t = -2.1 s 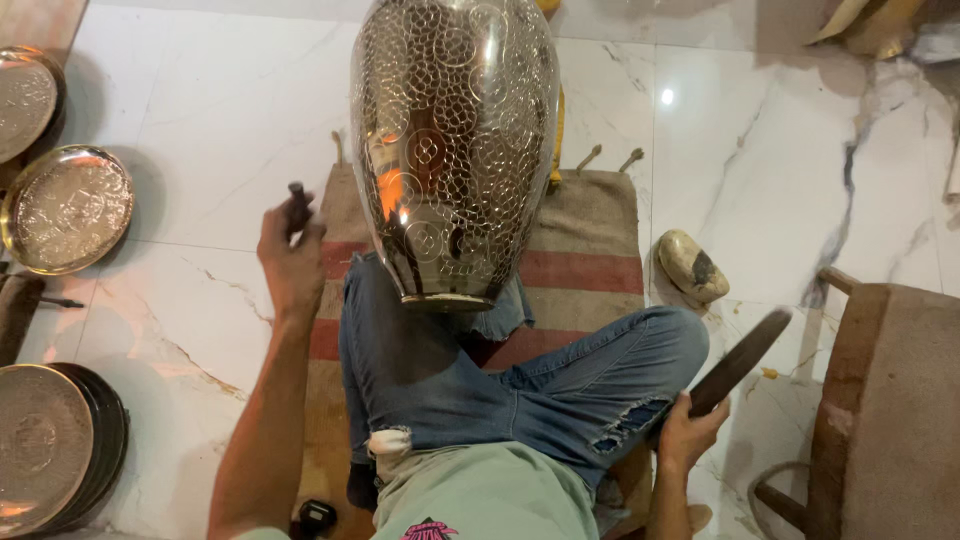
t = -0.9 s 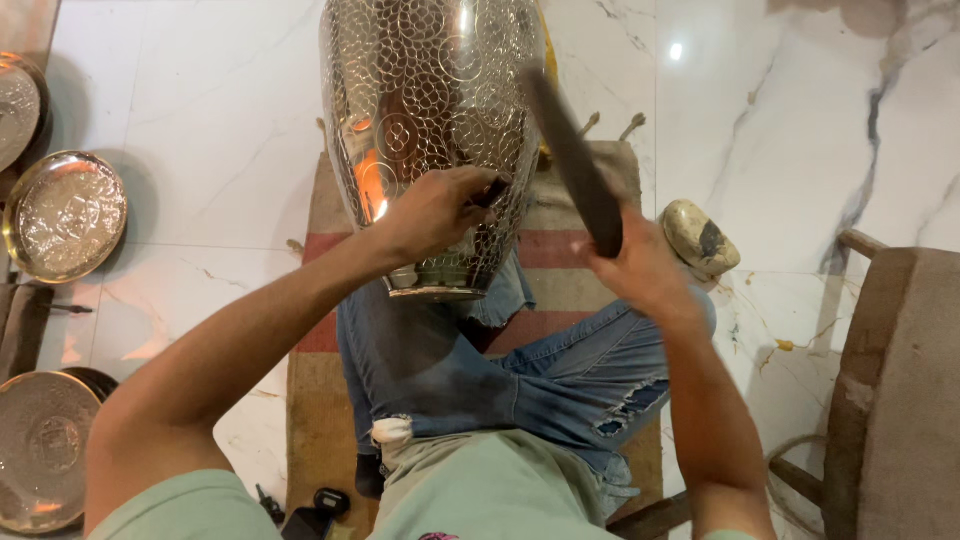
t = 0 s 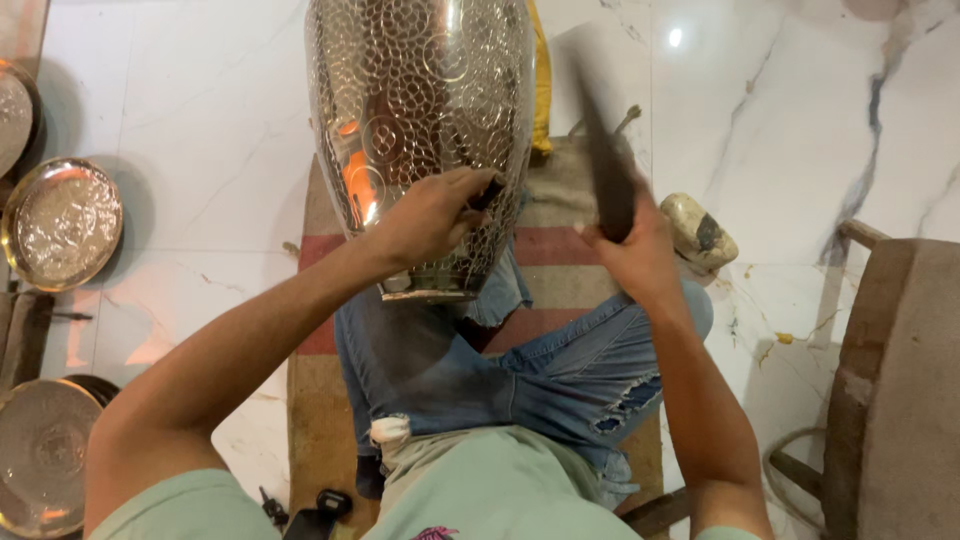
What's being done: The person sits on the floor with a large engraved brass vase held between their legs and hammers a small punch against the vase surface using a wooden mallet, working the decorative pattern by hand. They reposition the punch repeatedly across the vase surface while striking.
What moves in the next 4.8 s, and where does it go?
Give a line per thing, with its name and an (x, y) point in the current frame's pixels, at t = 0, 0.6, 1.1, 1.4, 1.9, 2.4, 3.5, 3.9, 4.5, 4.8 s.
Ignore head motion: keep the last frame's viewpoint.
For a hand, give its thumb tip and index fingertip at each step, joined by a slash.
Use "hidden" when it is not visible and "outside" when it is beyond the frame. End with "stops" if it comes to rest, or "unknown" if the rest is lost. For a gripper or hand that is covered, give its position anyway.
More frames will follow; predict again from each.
small metal punch: (485, 193) (516, 226) (514, 264) (511, 234) (459, 202) (414, 254) (411, 245) (410, 241) (504, 232) (500, 225)
flat wooden mallet stick: (603, 153) (599, 261) (590, 313) (577, 264) (563, 199) (455, 211) (514, 250) (545, 202) (646, 274) (619, 257)
left hand: (486, 218)/(496, 181) (500, 244)/(517, 229) (491, 273)/(507, 265) (496, 254)/(522, 236) (470, 225)/(471, 203) (435, 238)/(421, 234) (426, 252)/(418, 246) (426, 222)/(423, 201) (487, 253)/(518, 225) (488, 248)/(510, 219)
right hand: (587, 225)/(604, 189) (554, 293)/(569, 290) (534, 309)/(544, 316) (543, 301)/(566, 291) (601, 240)/(572, 175) (510, 249)/(438, 176) (512, 237)/(409, 243) (581, 211)/(497, 175) (588, 293)/(638, 265) (568, 288)/(624, 246)

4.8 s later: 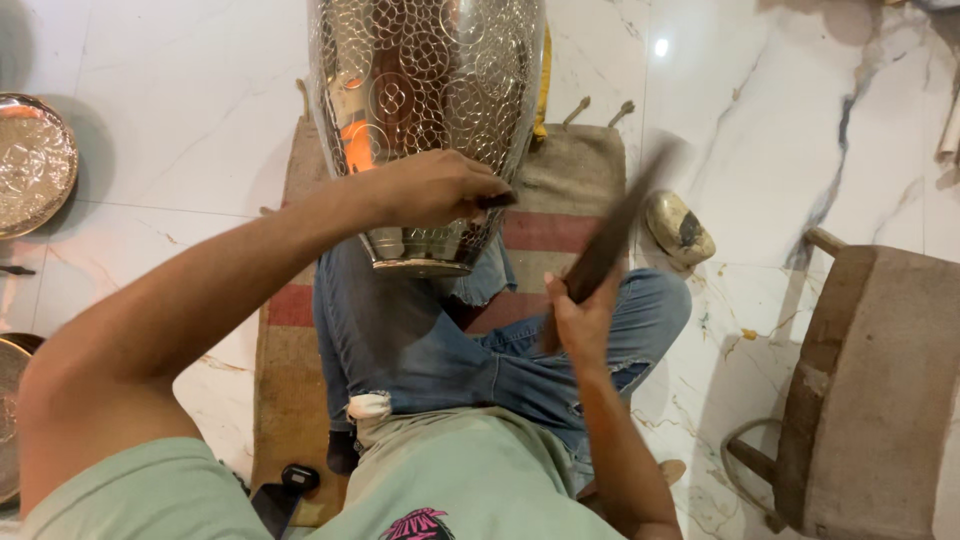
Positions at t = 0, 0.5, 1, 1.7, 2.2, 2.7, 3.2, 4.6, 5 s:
small metal punch: (497, 201) (448, 179) (411, 239) (404, 216) (409, 225) (449, 172) (501, 204) (411, 247) (400, 207)
flat wooden mallet stick: (607, 243) (547, 129) (499, 208) (558, 182) (470, 183) (568, 187) (565, 246) (412, 207) (548, 163)
left hand: (482, 223)/(506, 195) (461, 201)/(459, 168) (423, 215)/(411, 204) (428, 207)/(404, 196) (425, 204)/(415, 189) (459, 190)/(464, 167) (484, 224)/(521, 197) (424, 216)/(407, 207) (422, 198)/(403, 186)
right hand: (555, 271)/(613, 233) (564, 191)/(584, 98) (514, 207)/(403, 184) (546, 199)/(497, 138) (492, 203)/(396, 165) (598, 229)/(567, 157) (547, 301)/(590, 249) (458, 209)/(339, 191) (557, 178)/(465, 115)

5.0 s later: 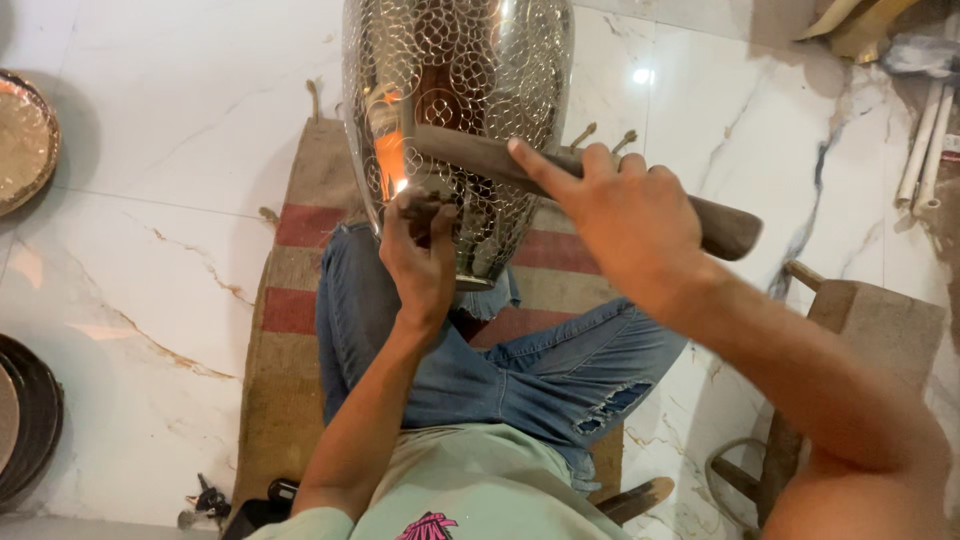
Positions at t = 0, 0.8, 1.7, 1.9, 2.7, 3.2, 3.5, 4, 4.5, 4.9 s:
small metal punch: (422, 219) (452, 185) (521, 213) (524, 226) (460, 182) (428, 226) (424, 208) (424, 211) (487, 184) (522, 224)
flat wooden mallet stick: (582, 187) (574, 174) (563, 276) (600, 288) (534, 111) (476, 176) (519, 154) (458, 156) (599, 149) (614, 280)
left hand: (444, 211)/(426, 198) (469, 201)/(466, 173) (505, 231)/(533, 213) (501, 240)/(534, 225) (470, 207)/(467, 170) (448, 216)/(441, 197) (448, 205)/(429, 189) (452, 194)/(433, 182) (490, 203)/(500, 165) (501, 240)/(529, 222)
right hand: (587, 202)/(507, 136) (617, 197)/(545, 131) (548, 321)/(593, 267) (556, 314)/(614, 284) (589, 185)/(554, 105) (499, 185)/(412, 137) (572, 194)/(505, 126) (531, 187)/(448, 101) (607, 210)/(632, 125) (550, 305)/(591, 271)

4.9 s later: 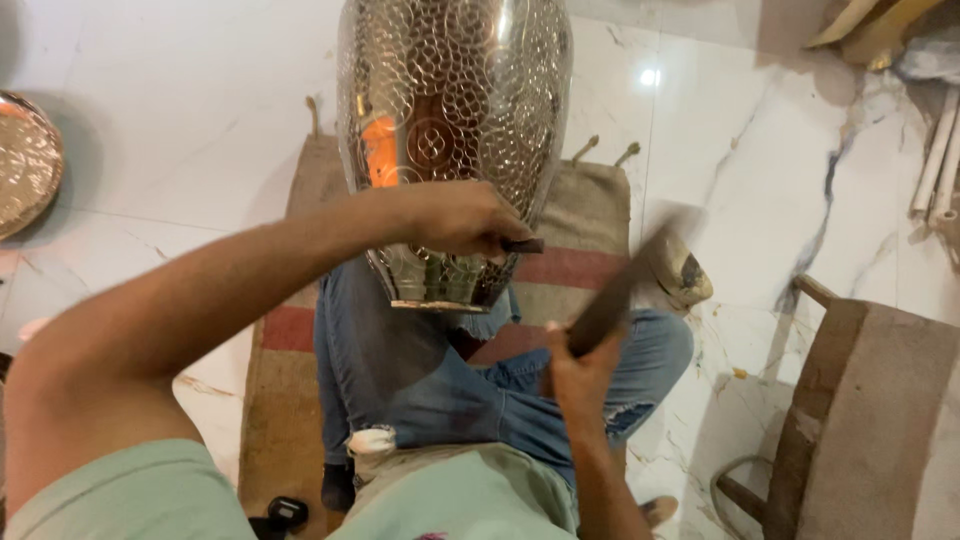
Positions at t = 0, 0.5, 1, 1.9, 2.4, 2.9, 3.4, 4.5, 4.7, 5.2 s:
small metal punch: (521, 246) (524, 250) (491, 207) (425, 225) (457, 200) (519, 225) (540, 234) (508, 206) (494, 202) (443, 214)
flat wooden mallet stick: (615, 300) (639, 323) (589, 195) (516, 148) (603, 175) (650, 226) (580, 306) (611, 193) (636, 184) (587, 195)
left hand: (499, 262)/(528, 244) (499, 262)/(528, 251) (488, 231)/(505, 199) (455, 214)/(434, 208) (475, 211)/(472, 189) (510, 242)/(533, 218) (522, 252)/(539, 243) (498, 228)/(518, 200) (493, 222)/(507, 190) (472, 213)/(452, 188)
right hand: (550, 324)/(592, 291) (562, 323)/(615, 306) (595, 244)/(622, 181) (568, 187)/(504, 106) (628, 185)/(544, 129) (594, 271)/(631, 244) (534, 324)/(568, 309) (587, 243)/(614, 210) (595, 230)/(623, 196) (615, 224)/(554, 156)

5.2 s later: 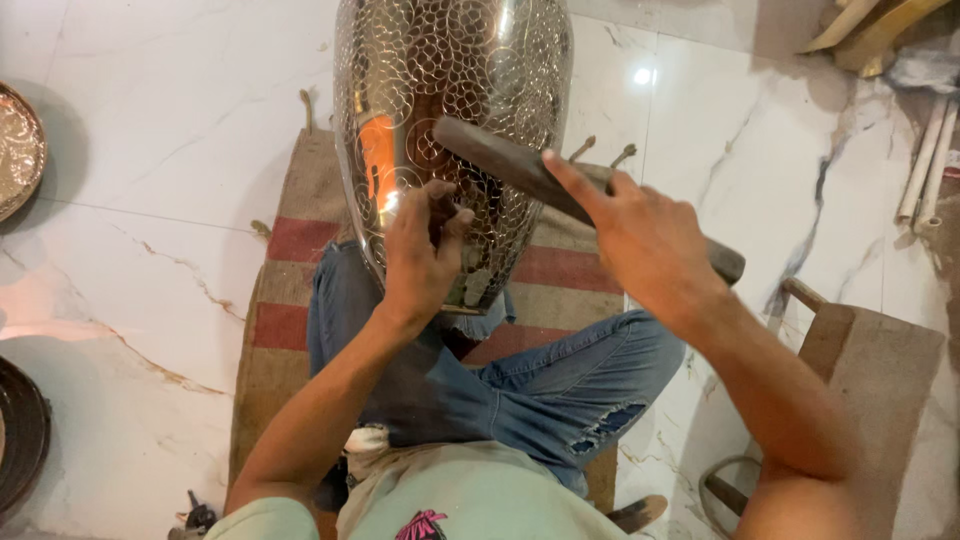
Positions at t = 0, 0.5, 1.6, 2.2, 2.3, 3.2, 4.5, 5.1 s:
small metal punch: (439, 214) (450, 197) (269, 311) (406, 210) (433, 209) (499, 270) (404, 261) (470, 241)
flat wooden mallet stick: (585, 198) (533, 158) (654, 232) (579, 294) (559, 290) (597, 308) (455, 227) (574, 229)
left hand: (469, 213)/(449, 188) (468, 213)/(459, 181) (275, 303)/(265, 297) (421, 228)/(404, 191) (452, 234)/(451, 190) (482, 289)/(517, 268) (433, 243)/(415, 232) (466, 260)/(482, 234)
right hand: (612, 227)/(552, 158) (574, 205)/(525, 128) (612, 278)/(679, 225) (535, 335)/(570, 306) (538, 347)/(586, 291) (563, 341)/(608, 316) (476, 256)/(355, 205) (580, 300)/(611, 233)

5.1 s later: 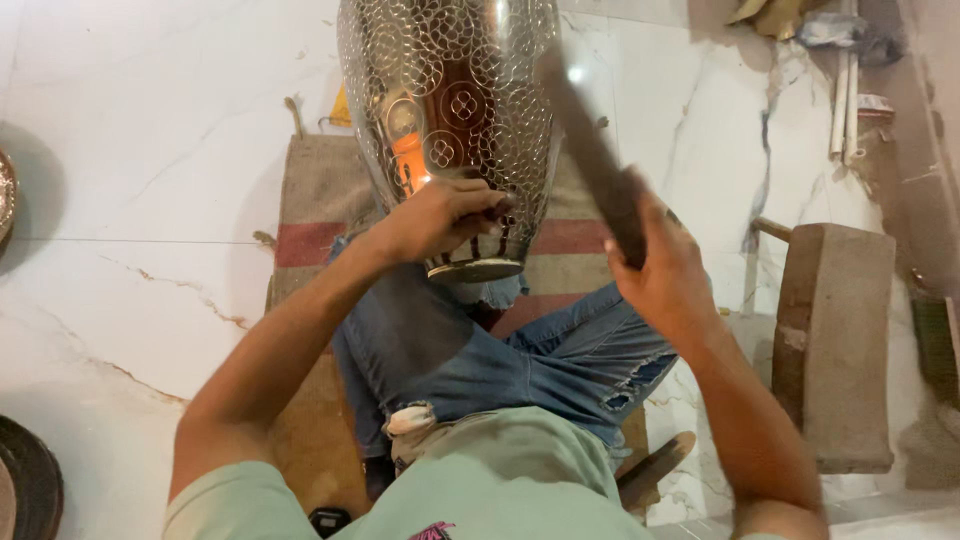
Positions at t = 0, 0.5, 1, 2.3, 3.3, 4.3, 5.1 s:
small metal punch: (494, 208) (528, 221) (522, 222) (446, 214) (493, 174) (482, 185) (534, 237)
flat wooden mallet stick: (600, 172) (576, 270) (581, 256) (535, 163) (603, 190) (536, 141) (616, 277)
left hand: (492, 227)/(505, 199) (509, 245)/(542, 219) (506, 235)/(538, 215) (471, 213)/(457, 197) (503, 195)/(506, 162) (495, 207)/(486, 171) (511, 250)/(548, 226)
right hand: (611, 240)/(639, 167) (569, 319)/(602, 266) (588, 298)/(612, 252) (589, 175)/(496, 132) (635, 243)/(632, 176) (610, 180)/(566, 112) (574, 292)/(605, 278)

